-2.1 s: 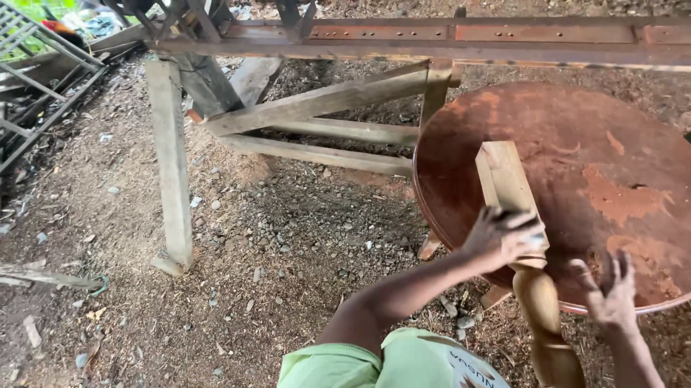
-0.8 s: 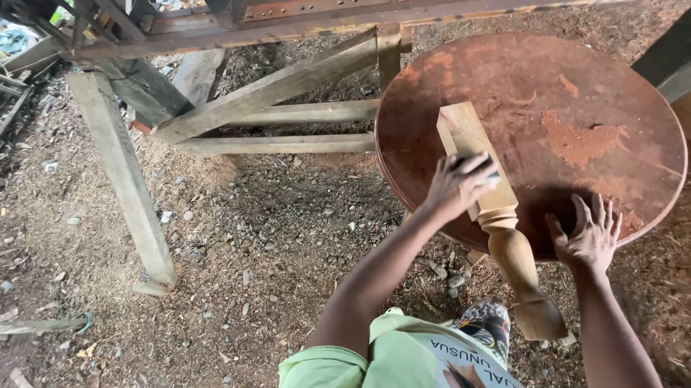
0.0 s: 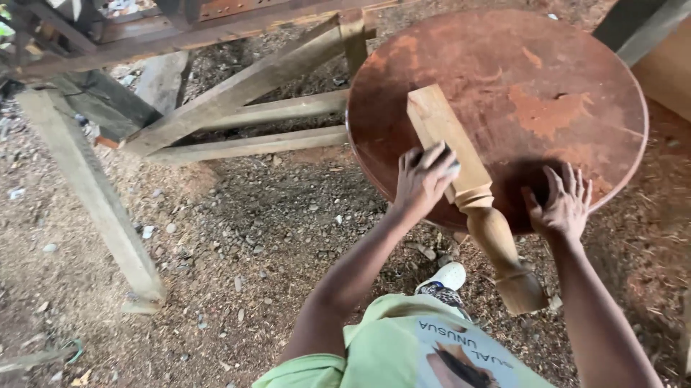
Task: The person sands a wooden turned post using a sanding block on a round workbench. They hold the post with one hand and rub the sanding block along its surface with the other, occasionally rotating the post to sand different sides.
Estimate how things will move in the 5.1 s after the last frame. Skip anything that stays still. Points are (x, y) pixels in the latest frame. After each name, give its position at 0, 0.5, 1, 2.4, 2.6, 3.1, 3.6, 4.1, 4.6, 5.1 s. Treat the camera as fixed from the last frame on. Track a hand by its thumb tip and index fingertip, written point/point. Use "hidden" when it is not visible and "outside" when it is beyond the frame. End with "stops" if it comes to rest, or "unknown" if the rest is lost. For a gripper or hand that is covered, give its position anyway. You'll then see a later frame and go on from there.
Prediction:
dark sanding block: (442, 161) (426, 131) (432, 137) (458, 150) (453, 147) (453, 144) (456, 139) (443, 144) (443, 144) (434, 145)
left hand: (456, 173)/(453, 152) (439, 142)/(440, 123) (447, 150)/(445, 132) (469, 162)/(471, 142) (466, 158)/(466, 137) (467, 155)/(467, 136) (466, 153)/(467, 130) (457, 157)/(457, 138) (456, 158)/(455, 137) (447, 157)/(445, 140)

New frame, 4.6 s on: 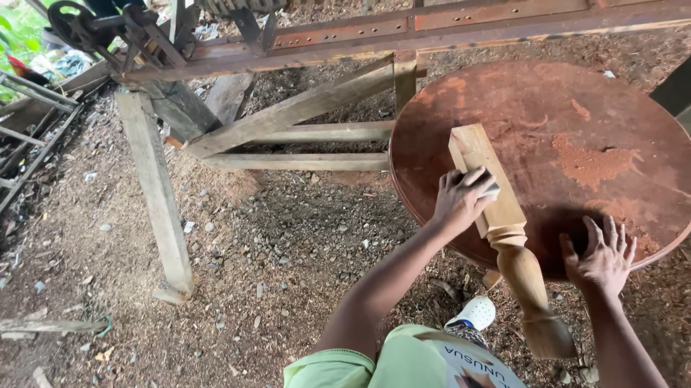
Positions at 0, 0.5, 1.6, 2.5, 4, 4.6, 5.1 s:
turned wooden post: (504, 224) (504, 224) (504, 224) (504, 224) (504, 224) (456, 200) (440, 163)
dark sanding block: (482, 183) (472, 182) (478, 209) (472, 193) (474, 180) (386, 169) (261, 180)
left hand: (493, 198)/(495, 178) (484, 195)/(485, 179) (491, 220)/(490, 201) (485, 207)/(485, 188) (485, 193)/(484, 173) (397, 178)/(390, 159) (267, 179)/(261, 170)
right hand: (561, 239)/(590, 217) (558, 237)/(588, 215) (553, 237)/(581, 216) (549, 239)/(576, 220) (547, 237)/(575, 220) (449, 234)/(475, 183) (428, 186)/(472, 153)

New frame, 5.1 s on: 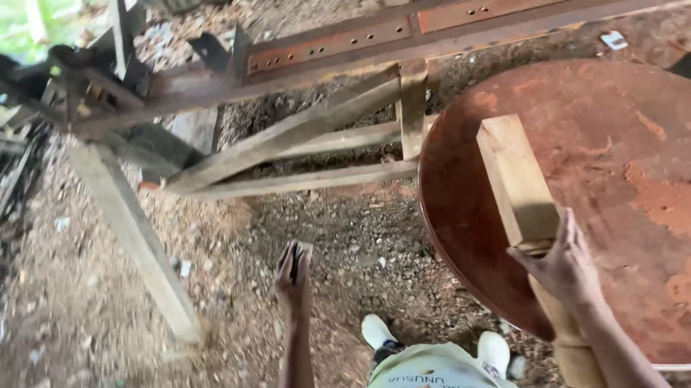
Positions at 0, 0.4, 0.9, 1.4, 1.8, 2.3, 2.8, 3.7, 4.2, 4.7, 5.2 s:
turned wooden post: (539, 237) (531, 230) (496, 177) (464, 128) (464, 128) (464, 128) (464, 128) (453, 125) (454, 124) (460, 126) (466, 136)
dark sanding block: (298, 259) (289, 215) (358, 149) (423, 108) (419, 113) (375, 103) (397, 117) (488, 136) (477, 141) (478, 142) (535, 137)
left hand: (305, 257)/(295, 244) (297, 213)/(291, 202) (362, 155)/(362, 140) (420, 87)/(425, 98) (413, 90)/(426, 106) (370, 77)/(379, 91) (391, 98)/(404, 113) (448, 127)/(453, 143) (434, 195)/(439, 154) (408, 182)/(428, 153) (403, 186)/(420, 158)
right hand: (512, 253)/(565, 210) (507, 240)/(554, 221) (472, 175)/(518, 177) (452, 152)/(484, 135) (431, 117)/(436, 110) (386, 112)/(391, 102) (403, 118)/(409, 113) (481, 136)/(498, 134) (464, 152)/(475, 130) (460, 152)/(475, 131) (519, 146)/(532, 126)

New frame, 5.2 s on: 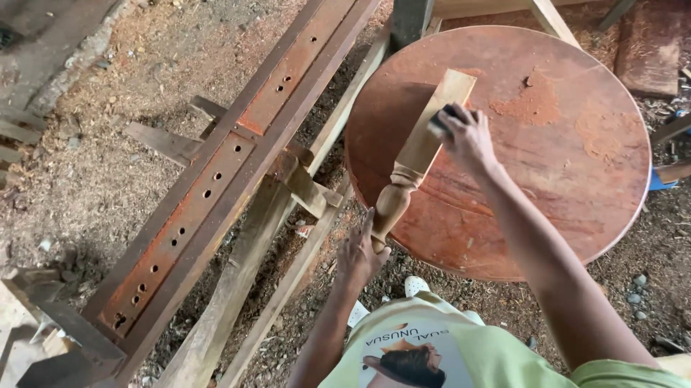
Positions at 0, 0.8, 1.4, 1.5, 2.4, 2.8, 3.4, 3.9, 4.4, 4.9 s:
turned wooden post: (409, 169) (408, 164) (415, 161) (416, 162) (423, 172) (420, 174) (419, 167) (419, 170) (417, 170) (412, 164)
dark sanding block: (446, 121) (427, 159) (431, 138) (449, 118) (455, 125) (447, 127) (425, 147) (431, 145) (443, 130) (437, 122)
left hand: (388, 248)/(373, 212) (380, 242)/(367, 206) (377, 235)/(363, 200) (377, 236)/(363, 201) (387, 237)/(371, 204) (385, 244)/(370, 208) (383, 240)/(368, 205) stops
right hand: (438, 136)/(436, 114) (428, 171)/(420, 151) (435, 151)/(423, 134) (451, 134)/(443, 114) (454, 138)/(446, 120) (447, 141)/(440, 117) (431, 156)/(420, 138) (435, 156)/(426, 137) (444, 142)/(434, 123) (438, 143)/(428, 124)

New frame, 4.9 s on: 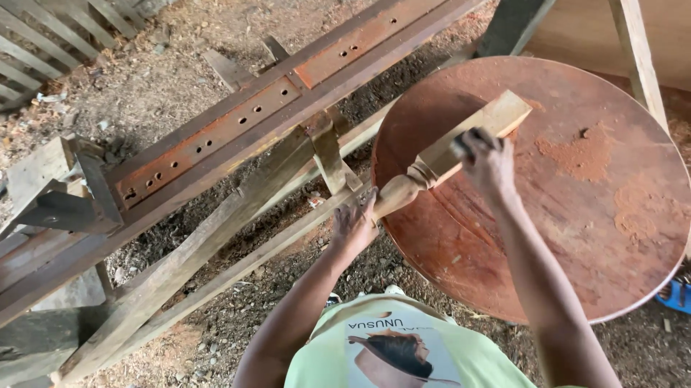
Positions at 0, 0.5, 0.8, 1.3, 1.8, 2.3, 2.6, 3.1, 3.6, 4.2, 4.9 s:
dark sanding block: (469, 143) (479, 139) (470, 148) (466, 149) (448, 157) (463, 144) (452, 151) (464, 147) (457, 153) (438, 165) (449, 157)
right hand: (463, 162)/(460, 142) (468, 153)/(463, 133) (465, 163)/(460, 141) (459, 162)/(458, 139) (449, 167)/(445, 146) (458, 156)/(458, 135) (449, 166)/(446, 142) (459, 160)/(457, 138) (452, 168)/(450, 143) (439, 178)/(432, 156) (447, 171)/(444, 149)

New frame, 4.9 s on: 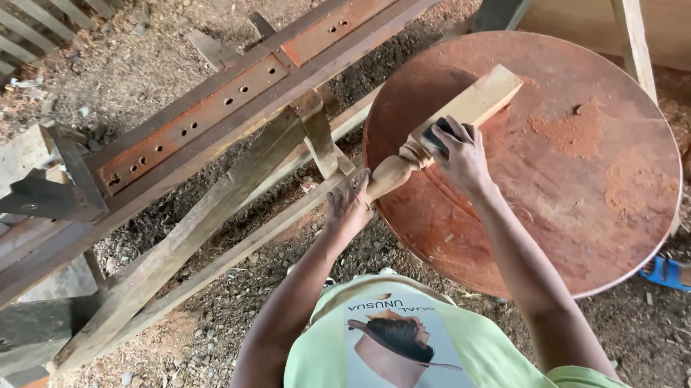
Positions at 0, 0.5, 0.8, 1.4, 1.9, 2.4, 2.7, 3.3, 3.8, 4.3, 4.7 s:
turned wooden post: (421, 145) (419, 145) (420, 147) (421, 148) (418, 150) (419, 150) (422, 148) (422, 150) (429, 158) (432, 156) (435, 141)
dark sanding block: (438, 135) (437, 139) (441, 139) (454, 136) (453, 133) (452, 134) (452, 133) (456, 133) (470, 143) (470, 147) (474, 140)
left hand: (367, 209)/(365, 171) (366, 208)/(364, 171) (368, 209)/(365, 170) (369, 211)/(366, 173) (368, 214)/(364, 175) (364, 214)/(363, 176) (380, 214)/(367, 172) (378, 206)/(376, 167) (392, 207)/(374, 186) (378, 199)/(369, 176) (375, 170)/(374, 138)
right hand: (436, 149)/(434, 126) (439, 152)/(433, 130) (444, 150)/(439, 129) (450, 151)/(447, 127) (447, 150)/(447, 124) (445, 149)/(446, 125) (444, 150)/(445, 125) (447, 152)/(448, 126) (463, 162)/(462, 134) (462, 159)/(466, 138) (462, 151)/(472, 132)

